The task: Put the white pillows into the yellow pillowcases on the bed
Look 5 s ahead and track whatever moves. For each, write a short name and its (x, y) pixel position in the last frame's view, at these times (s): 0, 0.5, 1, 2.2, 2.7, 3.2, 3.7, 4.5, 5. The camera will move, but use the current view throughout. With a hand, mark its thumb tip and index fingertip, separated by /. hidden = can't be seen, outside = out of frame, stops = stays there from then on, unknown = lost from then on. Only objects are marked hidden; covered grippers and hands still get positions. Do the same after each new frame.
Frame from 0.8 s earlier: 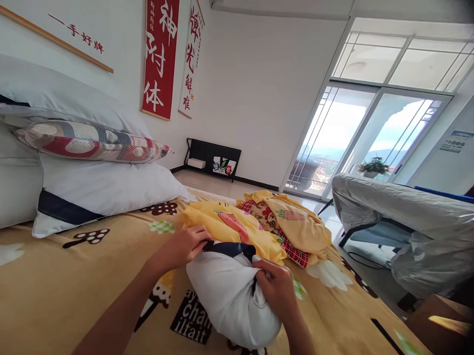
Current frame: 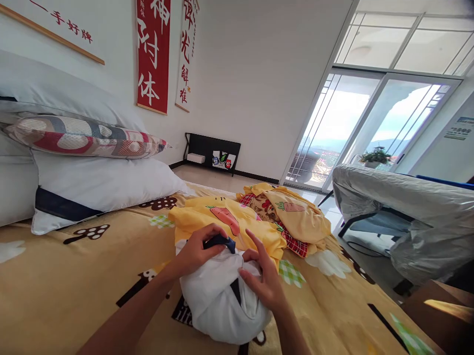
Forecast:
white pillow with navy stripe: (222, 294) (226, 300) (229, 291) (228, 273) (252, 294) (236, 284) (227, 275) (223, 300) (223, 295)
left hand: (226, 248)/(225, 240) (233, 278)/(248, 281) (225, 254)/(224, 235) (189, 210)/(187, 223) (190, 221)/(192, 235) (196, 213)/(190, 227) (180, 209)/(178, 225) (234, 256)/(227, 259) (234, 252)/(224, 250)
right hand: (237, 268)/(244, 233) (233, 270)/(225, 263) (240, 255)/(238, 266) (265, 243)/(263, 253) (228, 276)/(219, 260) (235, 297)/(232, 285) (280, 273)/(275, 270) (238, 253)/(248, 242) (212, 308)/(214, 269)

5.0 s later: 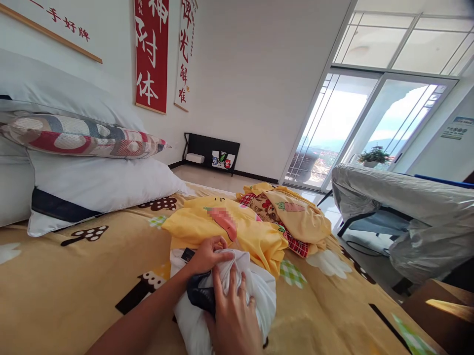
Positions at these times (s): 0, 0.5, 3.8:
white pillow with navy stripe: (224, 296) (225, 292) (325, 160)
yellow pillowcase with carrot print: (226, 227) (229, 225) (222, 173)
left hand: (236, 253)/(225, 250) (197, 237)/(204, 229) (273, 276)/(272, 293)
right hand: (213, 309)/(215, 269) (239, 277)/(223, 251) unknown

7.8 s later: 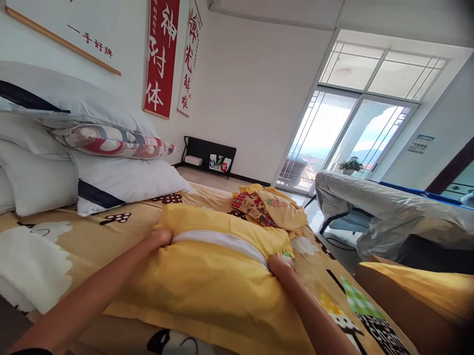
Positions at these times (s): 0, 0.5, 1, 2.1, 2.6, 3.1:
yellow pillowcase with carrot print: hidden (208, 273) (212, 258) (214, 264) (213, 255) (212, 244)

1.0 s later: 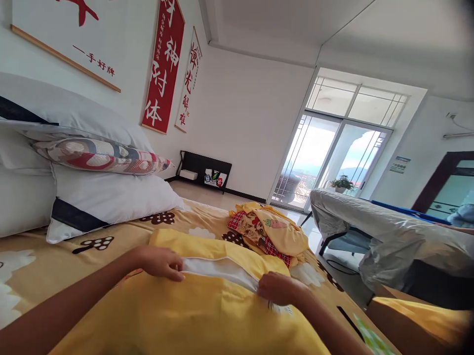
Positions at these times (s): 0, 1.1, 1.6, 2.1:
yellow pillowcase with carrot print: (207, 301) (208, 306) (208, 296) (208, 283)
left hand: (183, 270)/(180, 271) (160, 257)/(174, 243) unknown
right hand: (259, 287)/(260, 295) (278, 298)/(272, 285) unknown

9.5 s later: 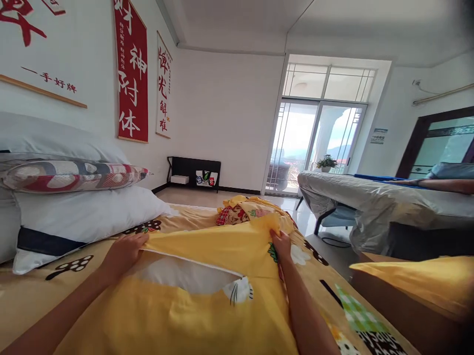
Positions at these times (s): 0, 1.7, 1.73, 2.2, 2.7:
white pillow with navy stripe: (189, 276) (178, 253) (176, 255) (137, 263) (168, 259)
yellow pillowcase with carrot print: (200, 301) (178, 299) (176, 298) (145, 309) (168, 298)
left hand: (144, 247)/(149, 247) (119, 260)/(115, 274) (112, 258)/(110, 270) (63, 267)/(63, 276) unknown

